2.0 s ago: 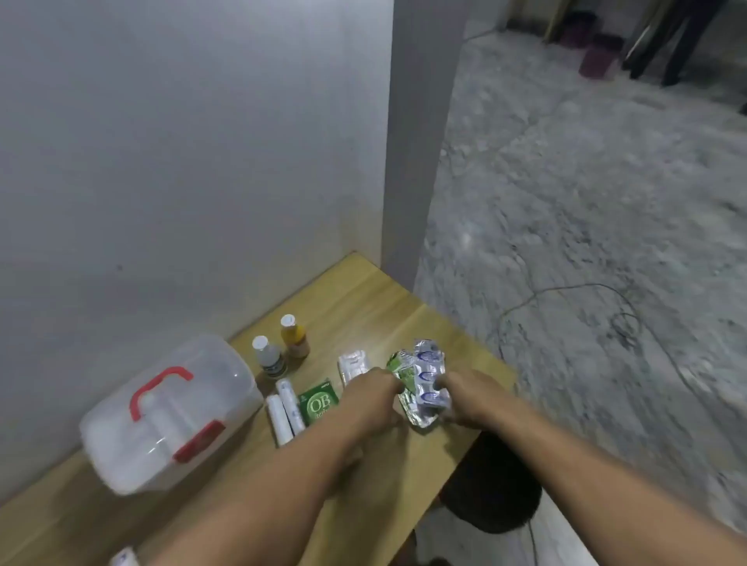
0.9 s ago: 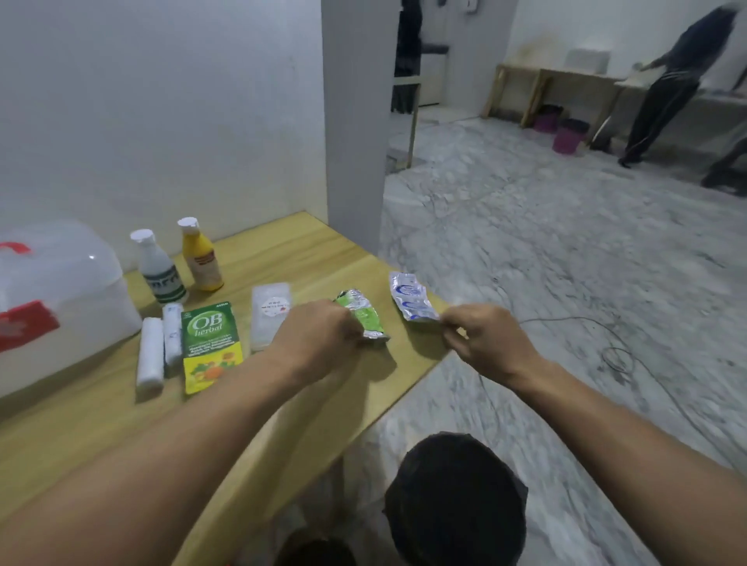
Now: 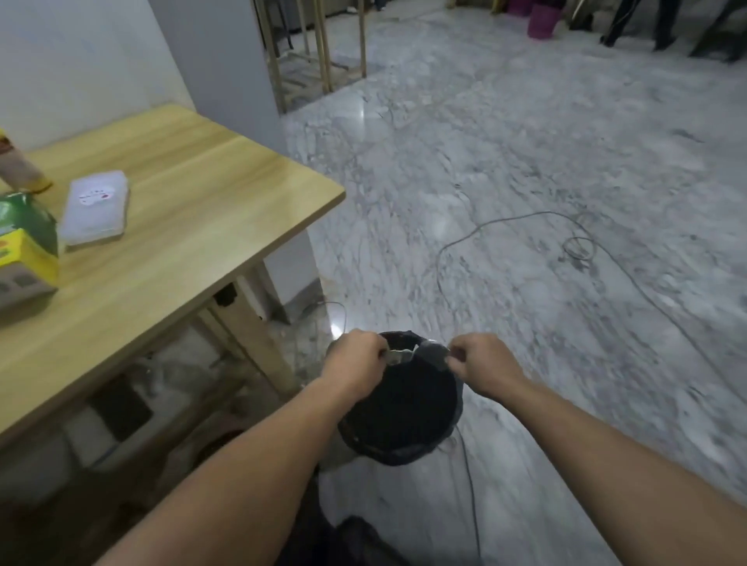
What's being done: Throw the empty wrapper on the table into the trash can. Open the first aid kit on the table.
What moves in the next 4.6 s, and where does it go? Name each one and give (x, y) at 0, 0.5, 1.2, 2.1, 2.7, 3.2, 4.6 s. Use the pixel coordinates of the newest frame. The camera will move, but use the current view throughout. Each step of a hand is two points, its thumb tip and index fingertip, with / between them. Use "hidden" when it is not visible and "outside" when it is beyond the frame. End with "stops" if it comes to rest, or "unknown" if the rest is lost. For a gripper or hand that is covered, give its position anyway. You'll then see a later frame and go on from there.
green foil wrapper: (397, 355) (375, 415) hidden hidden hidden hidden hidden
silver and blue foil wrapper: (432, 354) (387, 407) (387, 407) hidden hidden hidden hidden
left hand: (386, 353)/(387, 359) (371, 374)/(367, 368) (304, 254)/(295, 225) outside outside outside outside
right hand: (451, 360)/(460, 367) (421, 370)/(418, 363) (318, 214)/(311, 198) outside outside outside outside

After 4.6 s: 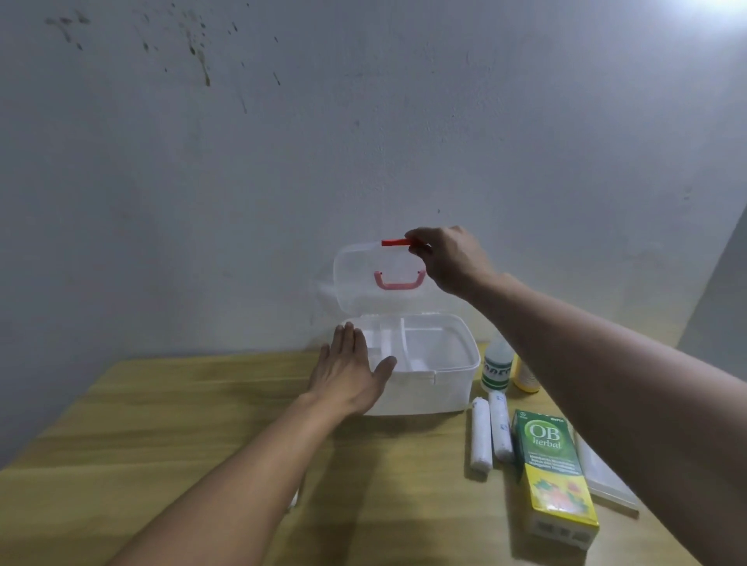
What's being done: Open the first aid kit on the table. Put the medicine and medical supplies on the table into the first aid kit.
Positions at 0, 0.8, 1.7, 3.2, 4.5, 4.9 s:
green and yellow OB Herbal box: (553, 476) (553, 476) (553, 476) (435, 341) (417, 360) (419, 364)
left hand: (390, 354)/(355, 324) (401, 353)/(359, 316) (406, 350)/(379, 315) (399, 341)/(387, 313) (380, 347)/(377, 316) (379, 345)/(375, 316)
right hand: (411, 244)/(407, 235) (445, 256)/(430, 221) (542, 349)/(536, 316) (453, 355)/(448, 309) (435, 356)/(435, 347) (476, 332)/(473, 333)

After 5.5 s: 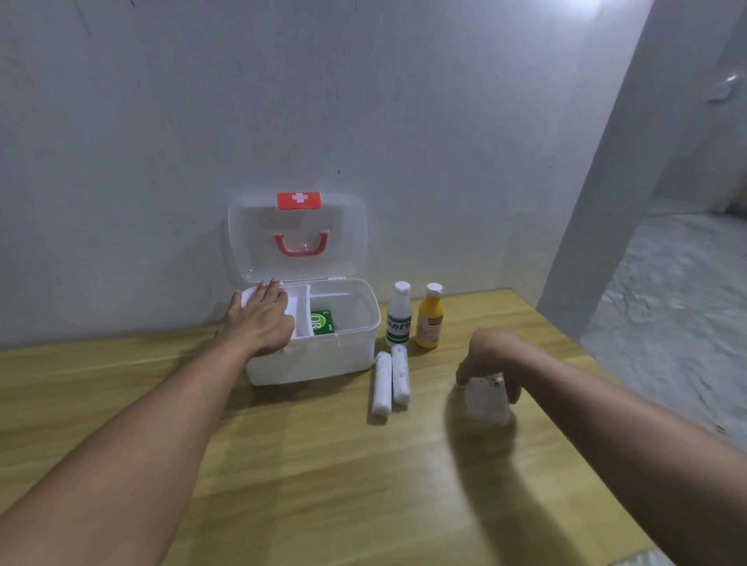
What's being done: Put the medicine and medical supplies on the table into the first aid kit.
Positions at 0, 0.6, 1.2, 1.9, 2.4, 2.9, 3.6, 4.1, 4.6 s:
flat clear plastic packet with label: (487, 397) (371, 293) (330, 309) (319, 311) stops
white bottle with green label: (399, 314) (399, 314) (399, 314) (399, 314) (399, 314) (391, 312) (392, 293) (312, 262) (393, 283)
yellow bottle with white cap: (430, 316) (430, 316) (430, 316) (430, 316) (430, 316) (418, 320) (421, 309) (359, 273) (428, 302)
right hand: (461, 388)/(486, 378) (352, 270)/(377, 264) (350, 295)/(350, 305) (314, 323)/(330, 313) (360, 283)/(349, 275) (407, 301)/(404, 282) (414, 281)/(407, 268) (358, 241)/(343, 226) (413, 270)/(412, 259)

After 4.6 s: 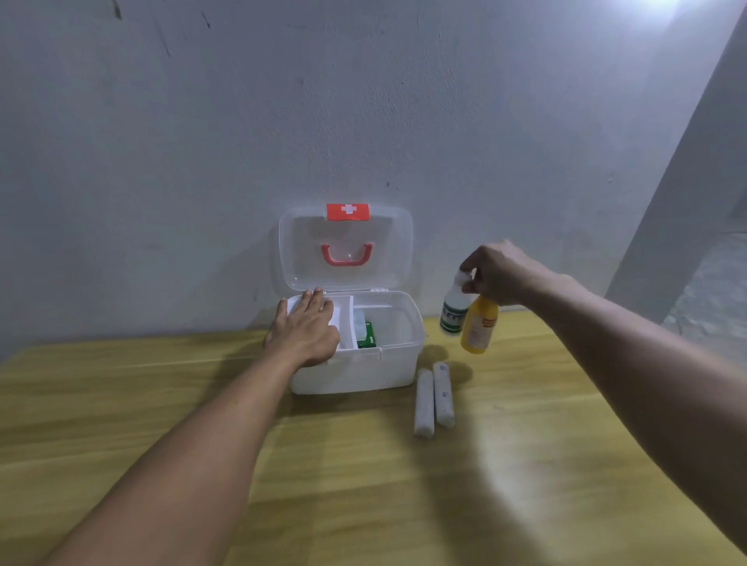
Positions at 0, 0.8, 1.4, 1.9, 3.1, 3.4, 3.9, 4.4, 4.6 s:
white bottle with green label: (456, 305) (455, 330) (455, 330) (455, 330) (393, 334) (390, 326) stops
yellow bottle with white cap: (480, 322) (476, 310) (371, 334) stops
pair of white bandage rolls: (434, 399) (434, 399) (434, 399) (434, 399) (434, 399) (434, 399) (440, 410) (424, 292) (406, 301)
right hand: (461, 287)/(460, 275) (476, 284)/(474, 271) (365, 329)/(364, 308) (421, 293)/(412, 276) (399, 325)/(389, 306) (431, 316)/(431, 308) (418, 395)/(435, 385) (409, 279)/(425, 250) (390, 297)/(408, 266)

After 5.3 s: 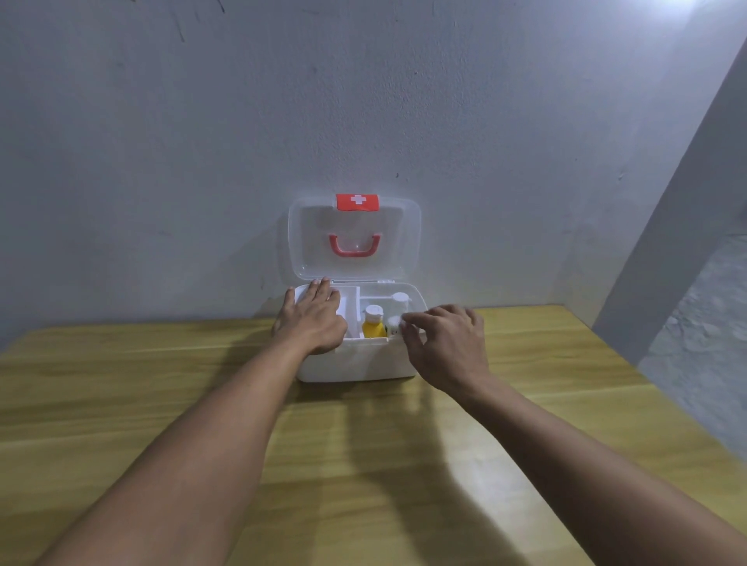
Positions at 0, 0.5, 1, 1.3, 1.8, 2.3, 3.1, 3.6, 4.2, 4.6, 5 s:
long white bandage roll: hidden hidden (244, 428) (242, 430) (249, 363) (324, 292) (346, 314) stops
short white gauze roll: hidden hidden (221, 420) hidden hidden hidden hidden (318, 303) stops
pair of red and white tape rolls: hidden hidden (191, 464) (191, 464) (191, 464) (191, 464) (191, 464) (191, 464) (191, 464) (196, 468) (276, 331)
left hand: (333, 312)/(334, 283) (340, 307)/(335, 277) (267, 372)/(246, 379) (255, 421)/(231, 415) (258, 365)/(248, 366) (332, 282)/(318, 288) (326, 285)/(334, 285) (306, 300)/(308, 289) (241, 410)/(222, 380) (218, 471)/(217, 451) (297, 339)/(287, 328)
right hand: (405, 321)/(402, 321) (368, 308)/(378, 285) (374, 307)/(382, 284) (376, 307)/(383, 286) (378, 306)/(382, 286) (380, 305)/(382, 285) (381, 304)/(385, 284) (381, 304)/(384, 286) stops

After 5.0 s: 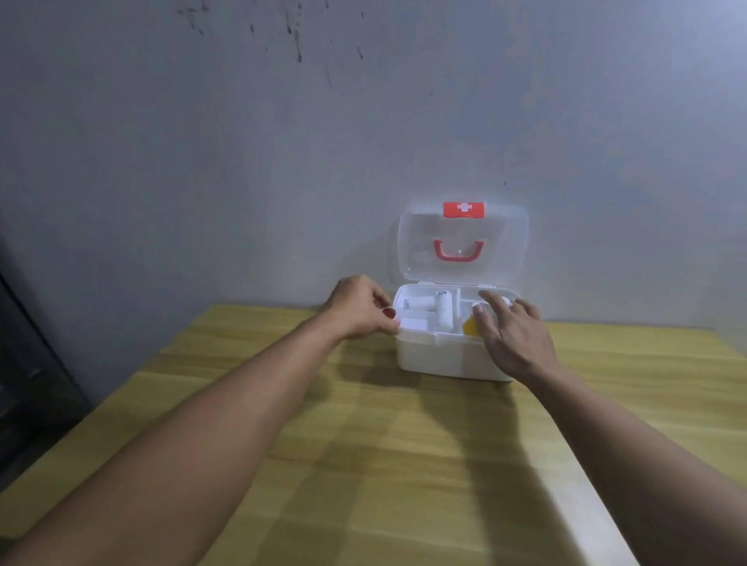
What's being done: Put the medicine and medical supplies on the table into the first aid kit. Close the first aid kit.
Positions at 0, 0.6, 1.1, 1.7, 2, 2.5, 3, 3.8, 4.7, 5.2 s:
clear first aid kit lid with red handle: (461, 245) (461, 245) (461, 245) (459, 246) (462, 246) (459, 269) (458, 288) (458, 300) (457, 304) (459, 298)
pair of red and white tape rolls: (388, 314) (426, 320) (421, 321) stops
left hand: (401, 326)/(394, 317) (432, 330)/(423, 302) (411, 314)/(413, 307) (414, 251)/(409, 201) (412, 244)/(411, 204) (408, 276)/(409, 260) (408, 299)/(409, 278) (415, 319)/(411, 295) (441, 345)/(425, 298) (429, 329)/(430, 285)
right hand: (480, 306)/(483, 292) (480, 304)/(483, 290) (481, 306)/(484, 291) (480, 308)/(483, 289) (477, 309)/(483, 286) (503, 303)/(485, 256) (498, 325)/(487, 291) (491, 334)/(485, 308) (474, 350)/(499, 307) (499, 330)/(497, 285)

